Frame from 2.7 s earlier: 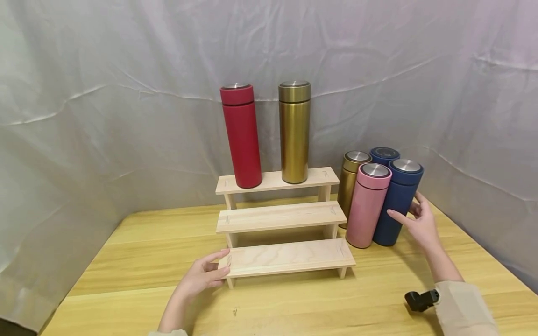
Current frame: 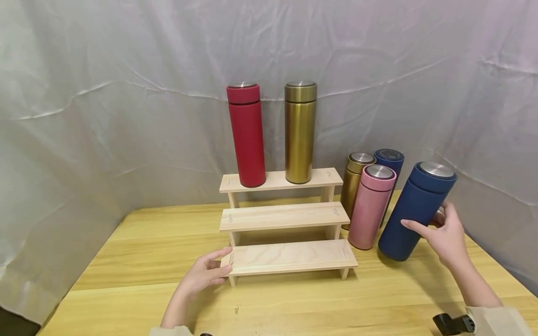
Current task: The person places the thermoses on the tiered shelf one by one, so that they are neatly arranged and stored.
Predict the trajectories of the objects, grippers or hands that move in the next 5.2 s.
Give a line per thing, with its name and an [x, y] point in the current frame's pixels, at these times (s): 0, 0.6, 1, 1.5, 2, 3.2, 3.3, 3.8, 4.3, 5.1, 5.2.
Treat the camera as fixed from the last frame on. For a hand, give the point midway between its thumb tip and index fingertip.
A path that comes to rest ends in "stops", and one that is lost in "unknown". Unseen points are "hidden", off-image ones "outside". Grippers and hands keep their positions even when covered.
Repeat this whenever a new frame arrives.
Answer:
blue thermos with silver top: [416, 212] [416, 216] [411, 218] [397, 215] [375, 210] [337, 192] [335, 192] [316, 191] [297, 180] [268, 174] [267, 174]
right hand: [423, 211] [418, 213] [413, 212] [399, 209] [379, 204] [342, 186] [338, 186] [320, 185] [301, 177] [271, 172] [268, 172]

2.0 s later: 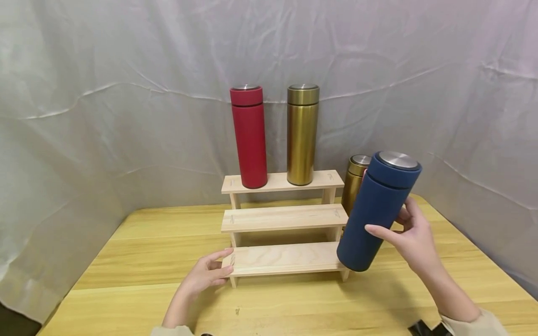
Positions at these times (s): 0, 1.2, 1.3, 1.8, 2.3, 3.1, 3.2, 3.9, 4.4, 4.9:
blue thermos with silver top: [377, 212] [339, 193] [337, 193] [318, 192] [300, 181] [271, 175] [269, 175] [257, 175] stops
right hand: [380, 206] [344, 188] [340, 188] [322, 187] [303, 178] [273, 173] [271, 173] [260, 172] [259, 173] [263, 176]

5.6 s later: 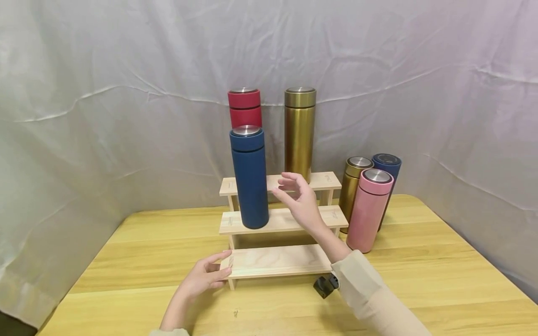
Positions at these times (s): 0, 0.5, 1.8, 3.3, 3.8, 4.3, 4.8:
right hand: [279, 183] [297, 188] [345, 197] [389, 186] [383, 196] [377, 199] [375, 201]

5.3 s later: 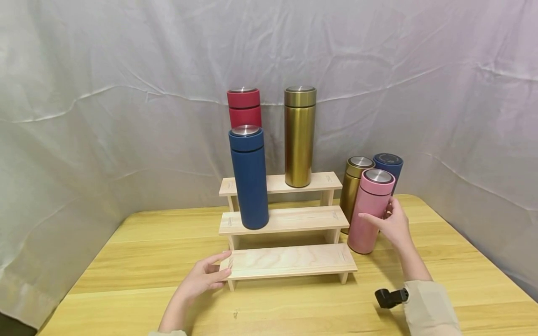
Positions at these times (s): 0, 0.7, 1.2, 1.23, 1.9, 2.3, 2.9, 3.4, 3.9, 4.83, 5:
pink thermos: [370, 211] [370, 211] [373, 207] [374, 206] [380, 198] [385, 193] [391, 182] [384, 170] [350, 170] [313, 174] [311, 174]
right hand: [374, 203] [374, 204] [377, 200] [378, 200] [382, 191] [386, 187] [391, 176] [382, 165] [350, 164] [315, 168] [312, 168]

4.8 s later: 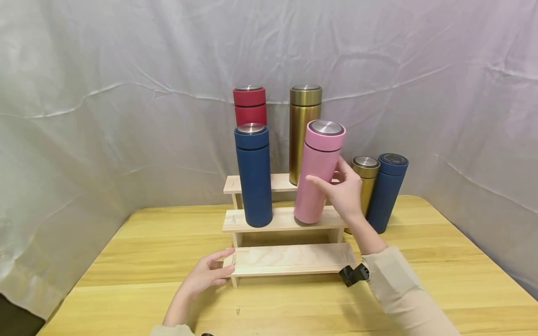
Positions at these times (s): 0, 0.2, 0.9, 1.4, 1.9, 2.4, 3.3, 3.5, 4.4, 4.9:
right hand: [319, 167] [316, 167] [308, 166] [311, 164] [320, 166] [337, 173] [370, 190] [375, 195] [397, 192] [397, 189]

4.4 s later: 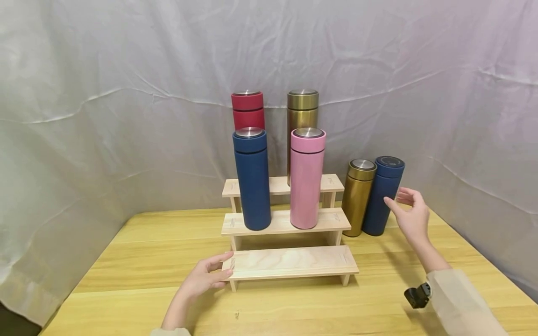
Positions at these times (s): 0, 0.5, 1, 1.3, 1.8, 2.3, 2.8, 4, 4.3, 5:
blue thermos with black top: [382, 196] [382, 196] [382, 196] [382, 196] [383, 198] [390, 200] [399, 200] [396, 201] [394, 203] [383, 203]
right hand: [394, 193] [394, 191] [396, 191] [387, 191] [384, 194] [390, 198] [400, 199] [396, 197] [394, 199] [382, 200]

